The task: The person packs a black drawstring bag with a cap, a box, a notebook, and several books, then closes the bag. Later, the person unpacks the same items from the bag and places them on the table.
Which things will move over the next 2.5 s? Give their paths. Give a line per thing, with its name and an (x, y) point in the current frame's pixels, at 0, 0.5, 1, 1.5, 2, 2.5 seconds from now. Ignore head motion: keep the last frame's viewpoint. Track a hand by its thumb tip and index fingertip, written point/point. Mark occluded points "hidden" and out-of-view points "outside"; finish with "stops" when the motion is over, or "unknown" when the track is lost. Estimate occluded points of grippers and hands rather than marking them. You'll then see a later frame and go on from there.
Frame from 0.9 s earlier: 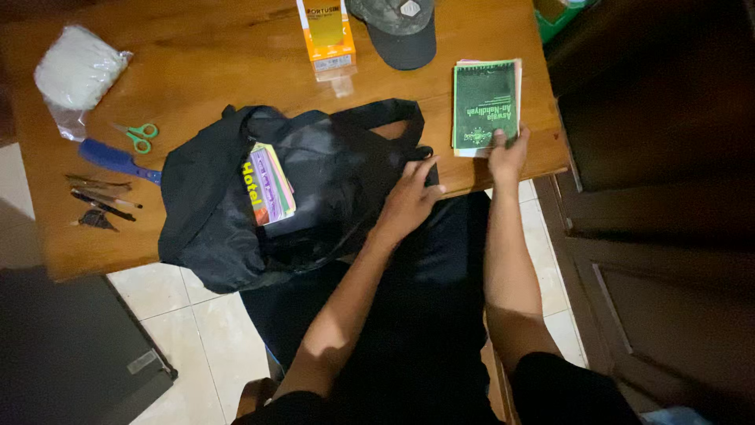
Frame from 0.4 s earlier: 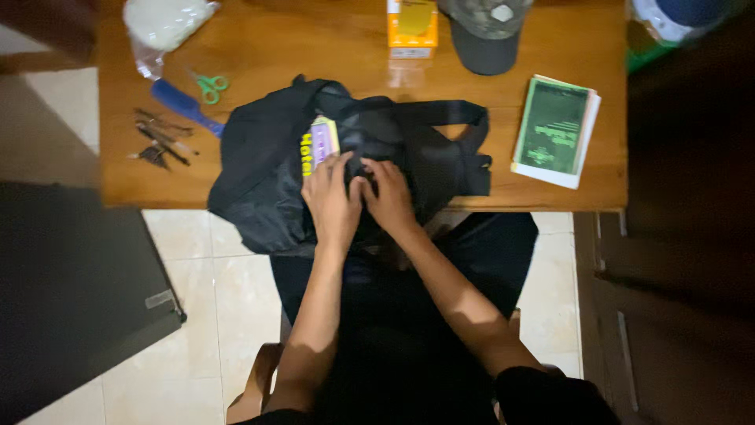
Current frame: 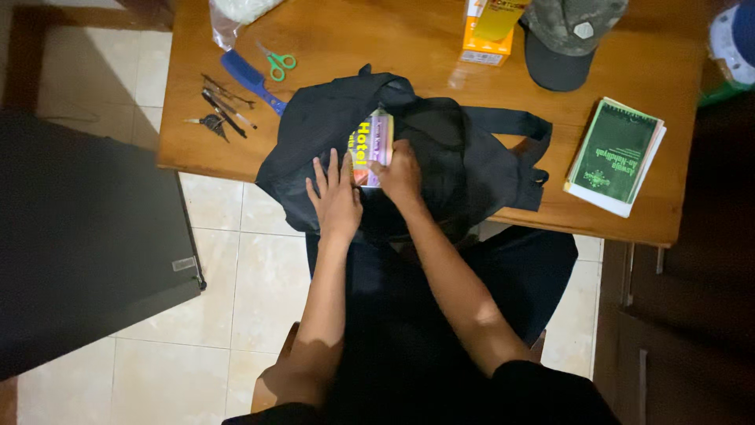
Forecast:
stack of books with colorful Hotel cover: (370, 150) (383, 151) (416, 157) (524, 163) (697, 117) (609, 147)
left hand: (354, 192)/(347, 155) (361, 187)/(345, 152) (388, 179)/(363, 140) (490, 166)/(486, 112) (616, 205)/(632, 157) (581, 162)/(565, 136)
right hand: (371, 163)/(392, 149) (407, 161)/(416, 148) (447, 166)/(457, 152) (560, 179)/(581, 157) (693, 169)/(726, 162) (621, 197)/(621, 190)

